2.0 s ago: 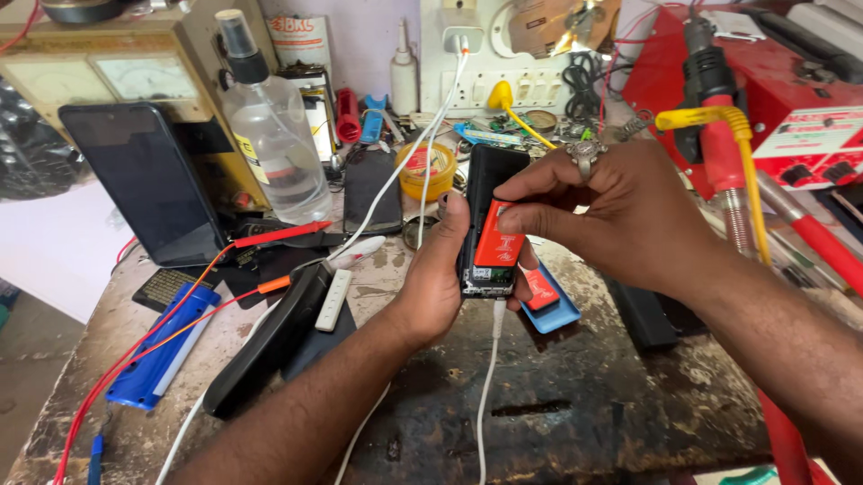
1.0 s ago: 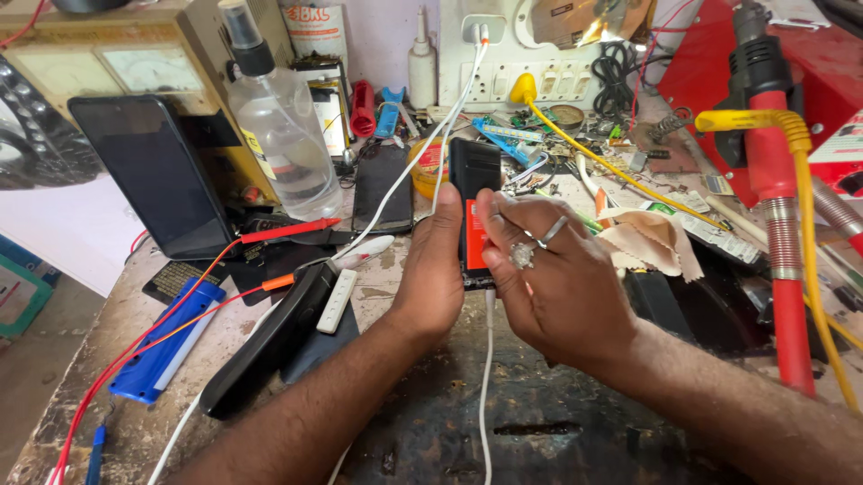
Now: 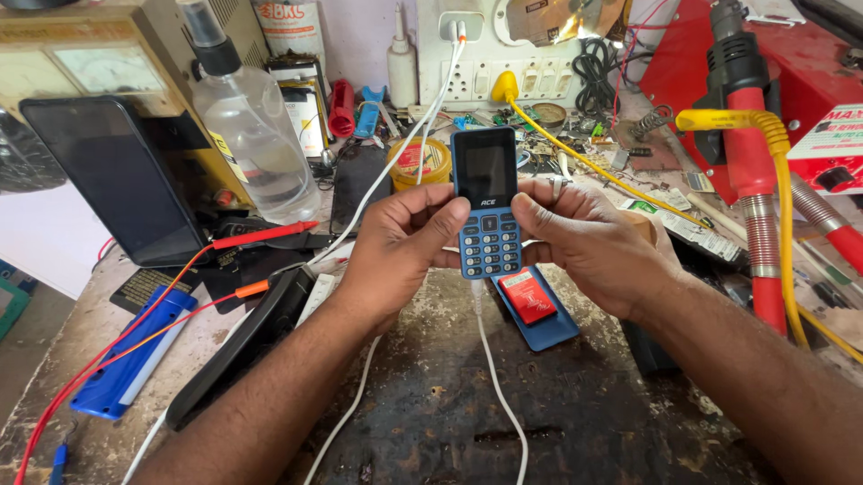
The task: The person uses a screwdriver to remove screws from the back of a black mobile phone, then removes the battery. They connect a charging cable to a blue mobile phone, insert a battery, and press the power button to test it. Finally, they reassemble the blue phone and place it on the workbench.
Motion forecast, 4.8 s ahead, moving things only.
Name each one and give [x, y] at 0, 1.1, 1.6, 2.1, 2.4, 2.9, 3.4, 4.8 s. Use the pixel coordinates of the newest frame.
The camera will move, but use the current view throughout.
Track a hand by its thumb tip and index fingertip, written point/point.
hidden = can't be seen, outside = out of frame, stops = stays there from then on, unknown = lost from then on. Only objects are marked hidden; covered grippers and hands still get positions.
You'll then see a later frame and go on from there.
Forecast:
right hand: [519, 201]/[497, 202] [525, 197]/[506, 196] [526, 191]/[510, 194] [511, 219]/[490, 200] [515, 216]/[494, 198] [511, 218]/[491, 198] [501, 222]/[481, 203] [507, 226]/[484, 201]

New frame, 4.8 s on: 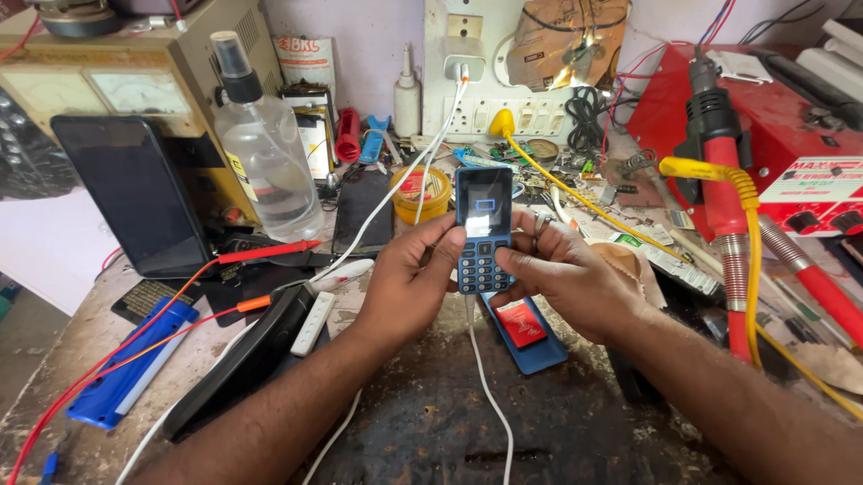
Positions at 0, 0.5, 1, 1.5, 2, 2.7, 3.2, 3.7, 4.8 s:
left hand: [459, 236]/[474, 224] [461, 243]/[481, 222] [466, 250]/[483, 219] [464, 239]/[484, 207] [468, 256]/[486, 219] [463, 254]/[482, 219] [465, 257]/[482, 219] [467, 255]/[482, 219] [470, 265]/[485, 227]
right hand: [501, 252]/[479, 228] [506, 255]/[483, 232] [506, 259]/[486, 232] [504, 251]/[486, 226] [515, 266]/[488, 243] [517, 260]/[489, 242] [512, 260]/[487, 243] [511, 257]/[486, 241] [512, 263]/[488, 250]

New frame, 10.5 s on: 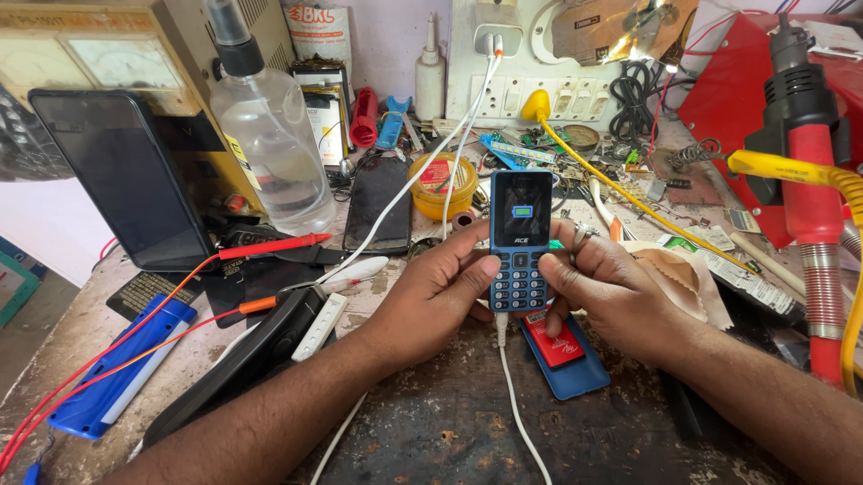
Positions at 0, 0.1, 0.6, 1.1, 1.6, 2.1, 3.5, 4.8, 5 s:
blue keypad mobile phone: [520, 241] [521, 242] [520, 241] [521, 242] [521, 242] [520, 241] [486, 256] [563, 258] [567, 260]
white charging cable: [515, 406] [515, 406] [515, 406] [515, 406] [516, 406] [515, 405] [447, 421] [471, 439] [467, 436]
left hand: [495, 265]/[510, 221] [495, 266]/[510, 221] [494, 266]/[510, 222] [495, 264]/[510, 221] [495, 265]/[510, 222] [493, 264]/[511, 220] [479, 257]/[515, 252] [536, 311]/[562, 224] [532, 309]/[561, 225]
right hand: [541, 266]/[513, 251] [540, 266]/[512, 251] [542, 265]/[512, 248] [541, 265]/[511, 250] [542, 264]/[512, 249] [537, 275]/[512, 246] [499, 318]/[500, 272] [564, 279]/[543, 220] [556, 286]/[537, 226]

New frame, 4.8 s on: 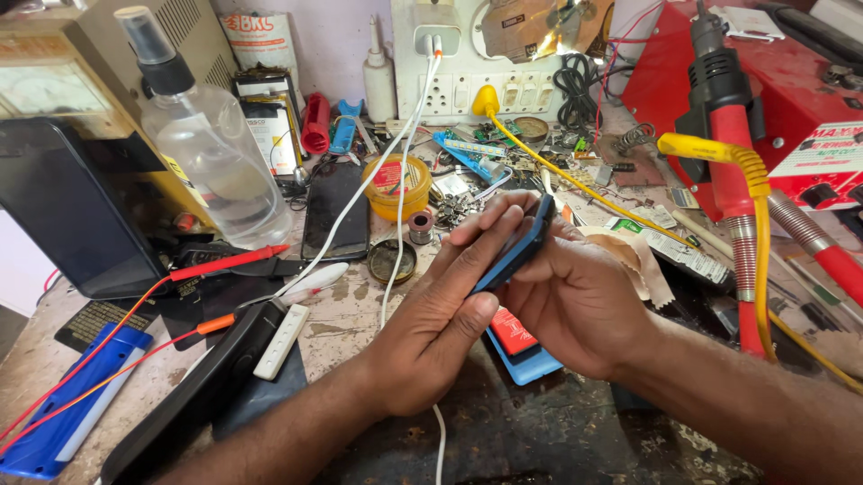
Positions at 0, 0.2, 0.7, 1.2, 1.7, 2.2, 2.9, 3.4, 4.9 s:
blue keypad mobile phone: [518, 248] [522, 250] [466, 241] [466, 241] [459, 246] [455, 234] [422, 237] [432, 242] [459, 250]
orange-red phone battery: hidden hidden [457, 272] [457, 279] [451, 284] [453, 272] [424, 258] [425, 265] [452, 288]
metal tweezers: hidden hidden hidden hidden hidden hidden [509, 254] [540, 163] [554, 213]
white charging cable: [442, 431] [439, 428] [406, 406] [403, 411] [409, 423] [413, 411] [426, 407] [417, 414] [408, 423]
left hand: [494, 301]/[513, 215] [491, 300]/[513, 217] [456, 250]/[479, 224] [456, 254]/[475, 239] [442, 249]/[467, 231] [441, 245]/[460, 221] [416, 216]/[430, 209] [395, 202]/[444, 211] [442, 238]/[473, 238]
right hand: [521, 268]/[497, 213] [515, 275]/[494, 218] [513, 219]/[505, 203] [506, 242]/[506, 215] [498, 263]/[497, 228] [496, 244]/[491, 210] [549, 254]/[537, 249] [559, 173]/[562, 148] [507, 240]/[516, 221]

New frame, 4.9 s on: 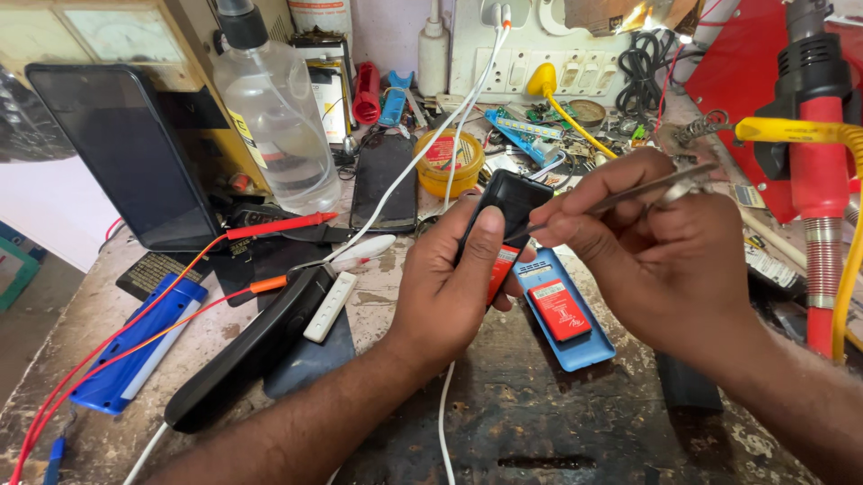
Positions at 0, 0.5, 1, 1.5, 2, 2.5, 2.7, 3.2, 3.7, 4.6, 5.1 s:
blue keypad mobile phone: [506, 233] [491, 230] [499, 233] [503, 236] [477, 237] [458, 226] [458, 227] [481, 234] [495, 241] [451, 215] [470, 224]
orange-red phone battery: [500, 269] [486, 262] [490, 263] [505, 281] [486, 273] [602, 252] [591, 266] [591, 266] [591, 266] [591, 266] hidden
red phone battery: [558, 310] [558, 310] [558, 310] [558, 310] [558, 310] [558, 310] [558, 310] [537, 241] [494, 266] [463, 241] hidden
blue phone back cover: [562, 311] [562, 311] [562, 311] [562, 311] [562, 311] [562, 311] [562, 311] [562, 311] [562, 311] [562, 311] [551, 233]
metal tweezers: [614, 201] [634, 186] [624, 223] [597, 183] [560, 212] [628, 182] [580, 240] [609, 183] [556, 234] hidden hidden
white charging cable: [442, 400] [441, 401] [453, 405] [431, 404] [445, 403] [451, 396] [454, 396] [470, 403] [472, 415] [464, 386] [489, 394]
left hand: [491, 219]/[519, 222] [466, 203]/[504, 217] [455, 200]/[516, 222] [504, 230]/[525, 236] [490, 215]/[506, 220] [411, 184]/[480, 202] [409, 182]/[482, 199] [429, 192]/[507, 207] [440, 200]/[517, 229] [443, 201]/[458, 176] [485, 211]/[457, 165]
right hand: [561, 225]/[571, 207] [582, 207]/[590, 187] [567, 238]/[578, 218] [565, 207]/[567, 199] [519, 274]/[508, 245] [587, 233]/[593, 210] [584, 316]/[567, 258] [558, 240]/[565, 214] [506, 275]/[512, 233] [607, 223]/[632, 220] [538, 269]/[559, 217]

